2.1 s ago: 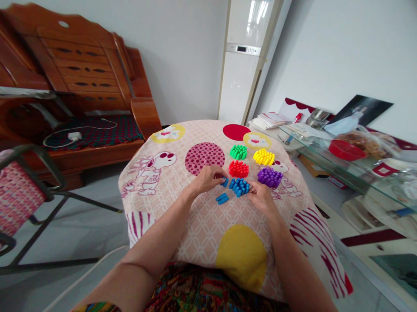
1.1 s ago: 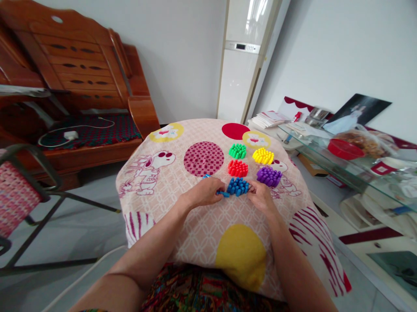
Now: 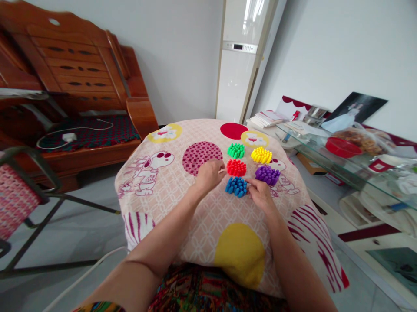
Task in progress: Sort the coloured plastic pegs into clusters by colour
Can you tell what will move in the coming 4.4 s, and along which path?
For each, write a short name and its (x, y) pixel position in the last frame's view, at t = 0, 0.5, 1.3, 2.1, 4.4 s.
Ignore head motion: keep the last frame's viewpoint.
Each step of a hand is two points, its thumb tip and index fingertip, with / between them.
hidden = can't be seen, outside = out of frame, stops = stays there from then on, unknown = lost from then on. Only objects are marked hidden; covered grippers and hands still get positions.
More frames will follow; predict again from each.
left hand: (224, 173)/(223, 172) (221, 179)/(223, 177) (219, 180)/(216, 177) (221, 180)/(223, 179) (228, 179)/(230, 176)

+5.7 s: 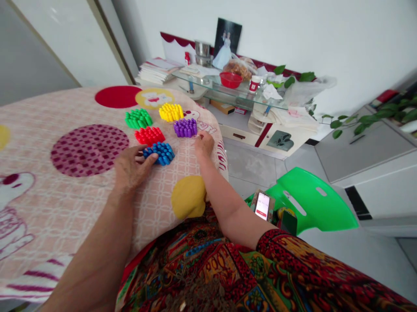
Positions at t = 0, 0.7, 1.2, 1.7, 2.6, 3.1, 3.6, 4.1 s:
cluster of blue pegs: (158, 153) (136, 146) (52, 131) hidden hidden hidden hidden hidden
cluster of red pegs: (150, 136) (143, 136) (78, 132) (103, 137) hidden hidden hidden hidden
cluster of purple pegs: (186, 128) (167, 137) (105, 159) hidden hidden hidden hidden hidden
cluster of green pegs: (139, 119) (139, 119) (139, 119) (139, 119) (85, 131) (82, 127) hidden hidden
cluster of yellow pegs: (171, 112) (171, 112) (171, 112) (171, 118) (143, 139) (126, 153) (119, 153) (119, 153)
yellow plastic peg: hidden hidden hidden hidden (129, 102) (129, 102) (138, 105) hidden
yellow plastic peg: hidden hidden hidden hidden (125, 116) (125, 116) (125, 116) (85, 134)
left hand: (157, 155)/(148, 147) (142, 153)/(129, 139) (57, 121)/(45, 116) (77, 138)/(70, 137) (54, 116)/(69, 115) (66, 130)/(82, 136) (69, 127)/(91, 139) (73, 140)/(79, 137)
right hand: (200, 138)/(195, 136) (159, 127)/(162, 125) (81, 128)/(75, 118) (168, 109)/(171, 112) (139, 116)/(141, 119) (82, 144)/(80, 145) (134, 107)/(138, 108) (89, 142)/(86, 144)

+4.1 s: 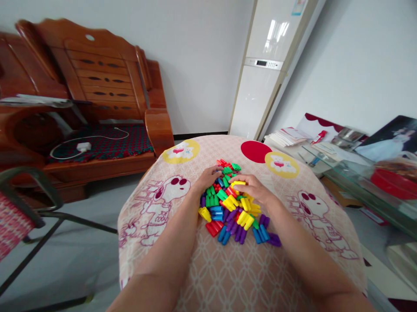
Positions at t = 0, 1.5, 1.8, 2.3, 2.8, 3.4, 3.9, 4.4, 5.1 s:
yellow plastic peg: hidden hidden hidden hidden (255, 200) (278, 188) (283, 183) (310, 190) (309, 192)
left hand: (222, 173)/(225, 171) (206, 175)/(208, 175) (211, 173)/(213, 171) (217, 169)/(219, 166) (232, 175)/(234, 173) (231, 176)/(233, 174) (237, 183)/(238, 181) (219, 194)/(221, 198) (244, 211)/(248, 205)
right hand: (233, 187)/(228, 183) (256, 208)/(256, 203) (251, 195)/(247, 191) (246, 192)/(239, 183) (248, 204)/(243, 198) (276, 190)/(271, 177) (279, 186)/(276, 179) (310, 194)/(311, 195) (311, 196)/(312, 192)

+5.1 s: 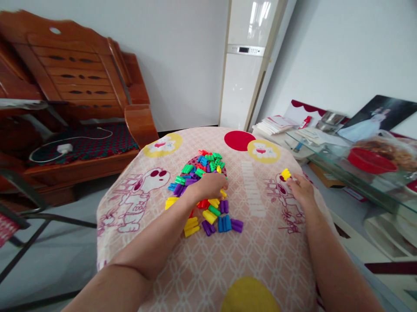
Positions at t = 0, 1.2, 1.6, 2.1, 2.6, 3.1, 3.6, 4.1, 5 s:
yellow plastic peg: (223, 193) (298, 164) (290, 175) (290, 175) (285, 178) (288, 180) (286, 183) hidden hidden
yellow plastic peg: hidden hidden hidden hidden hidden (220, 197) (235, 184) (258, 177) (285, 183)
left hand: (221, 196)/(225, 191) (236, 183)/(239, 180) (237, 185)/(239, 183) (236, 186)/(239, 185) (231, 181)/(234, 180) (216, 196)/(220, 194) (235, 187)/(236, 184) (234, 185)/(239, 180) (195, 182)/(198, 180)
right hand: (289, 179)/(291, 175) (297, 169)/(294, 169) (294, 173)/(292, 178) (285, 175)/(286, 174) (281, 178)/(284, 178) (280, 176)/(284, 178) (255, 183)/(253, 187) (260, 179)/(258, 181) (243, 190)/(238, 183)

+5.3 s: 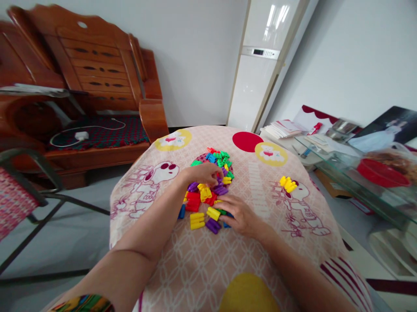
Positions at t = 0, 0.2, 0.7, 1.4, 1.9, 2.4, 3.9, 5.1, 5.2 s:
yellow plastic peg: (219, 203) (238, 195) (251, 191) (281, 185) (287, 184) (305, 185) hidden hidden hidden
left hand: (216, 184)/(223, 183) (215, 184)/(225, 181) (212, 193)/(222, 186) (217, 185)/(225, 189) (216, 195)/(220, 196) (215, 198)/(219, 195) (219, 183)/(225, 179) (179, 173)/(175, 177) (180, 174)/(175, 178)
right hand: (219, 219)/(211, 208) (238, 197)/(230, 190) (258, 187)/(257, 185) (283, 187)/(281, 183) (288, 190)/(288, 188) (304, 185)/(309, 188) (258, 191)/(256, 194) (290, 187)/(289, 187) (288, 188)/(286, 189)

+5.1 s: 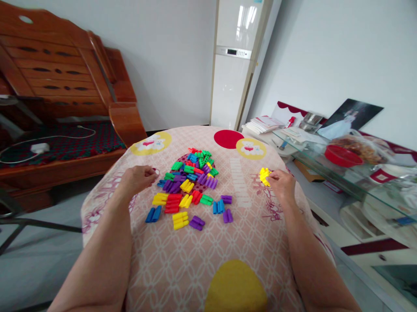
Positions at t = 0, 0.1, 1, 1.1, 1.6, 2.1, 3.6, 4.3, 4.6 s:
yellow plastic peg: (160, 199) (160, 199) (163, 198) (164, 197) (210, 189) (251, 176) (264, 171) hidden hidden
yellow plastic peg: (186, 201) (186, 201) (186, 201) (186, 201) (186, 201) (186, 201) (186, 201) (208, 196) (216, 198)
left hand: (158, 177)/(154, 181) (159, 178)/(155, 183) (163, 204)/(159, 198) (164, 202)/(160, 195) (210, 195)/(208, 186) (211, 191)/(211, 185) (179, 184)/(179, 186) (208, 203)/(211, 192) (218, 205)/(223, 193)
right hand: (267, 177)/(267, 177) (266, 178)/(265, 179) (273, 172)/(271, 174) (269, 173)/(267, 175) (220, 196)/(218, 192) (252, 179)/(252, 179) (257, 178)/(255, 177) (225, 194)/(223, 193) (217, 201)/(219, 201)

